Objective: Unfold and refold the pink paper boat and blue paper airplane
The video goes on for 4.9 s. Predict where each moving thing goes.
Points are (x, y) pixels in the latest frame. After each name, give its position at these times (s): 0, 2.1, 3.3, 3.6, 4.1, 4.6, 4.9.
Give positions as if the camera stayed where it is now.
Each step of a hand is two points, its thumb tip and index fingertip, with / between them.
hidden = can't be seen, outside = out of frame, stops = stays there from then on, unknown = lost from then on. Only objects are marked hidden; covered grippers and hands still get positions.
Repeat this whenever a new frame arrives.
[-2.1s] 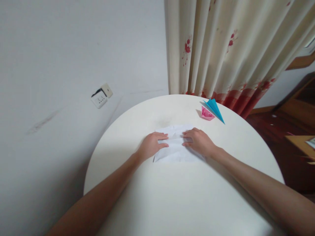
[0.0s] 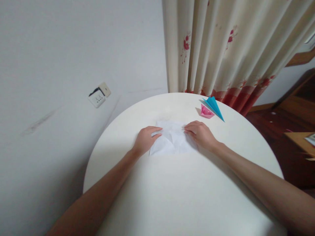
white sheet of paper: (173, 138) (172, 130) (172, 136) (172, 138) (172, 139) (172, 138) (176, 146)
left hand: (162, 134)/(164, 130) (161, 130)/(155, 115) (163, 132)/(166, 130) (164, 133)/(165, 132) (165, 131)/(169, 128) (170, 133)/(170, 136) (174, 139)/(177, 136)
right hand: (185, 131)/(183, 134) (185, 125)/(188, 134) (186, 133)/(181, 134) (188, 133)/(180, 134) (181, 138)/(181, 140) (180, 139)/(176, 133) (180, 142)/(172, 141)

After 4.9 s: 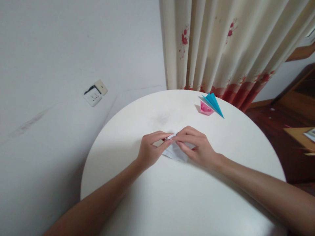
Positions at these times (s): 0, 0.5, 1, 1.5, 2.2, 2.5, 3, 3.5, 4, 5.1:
white sheet of paper: (175, 148) (173, 153) (172, 144) (172, 137) (171, 134) (168, 142) (167, 153) (178, 160) (175, 148) (174, 148)
left hand: (173, 140)/(176, 137) (167, 133)/(166, 139) (169, 134)/(169, 138) (171, 135)/(171, 136) (174, 139)/(173, 138) (164, 130)/(165, 131) (166, 143)/(165, 143) (177, 148)/(173, 152) (172, 139)/(169, 143) (173, 141)/(173, 143)
right hand: (179, 143)/(171, 143) (177, 140)/(179, 142) (175, 142)/(179, 144) (173, 144)/(177, 148) (172, 145)/(175, 152) (172, 154)/(178, 159) (174, 162)/(179, 166) (174, 142)/(179, 149) (178, 133)/(179, 133) (178, 137)/(182, 140)

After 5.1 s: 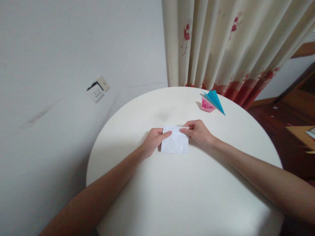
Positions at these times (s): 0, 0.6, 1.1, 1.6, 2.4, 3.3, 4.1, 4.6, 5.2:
white sheet of paper: (175, 140) (175, 140) (177, 139) (176, 132) (173, 132) (175, 137) (175, 135) (177, 136) (178, 137)
left hand: (174, 133)/(173, 136) (169, 126)/(170, 133) (167, 125)/(168, 133) (170, 128)/(165, 123) (170, 128)/(166, 129) (175, 135)/(172, 126) (174, 133)/(171, 125) (176, 136)/(172, 125) (177, 138)/(175, 128)
right hand: (179, 129)/(183, 133) (179, 130)/(183, 133) (180, 130)/(183, 132) (184, 124)/(183, 120) (183, 125)/(182, 127) (178, 125)/(181, 122) (183, 123)/(182, 125) (180, 123)/(180, 129) (183, 117)/(181, 130)

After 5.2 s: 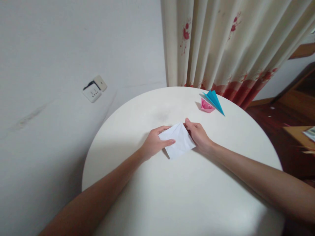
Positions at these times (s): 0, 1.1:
left hand: (176, 142)/(174, 131) (170, 132)/(172, 127)
right hand: (183, 119)/(181, 132) (179, 130)/(179, 133)

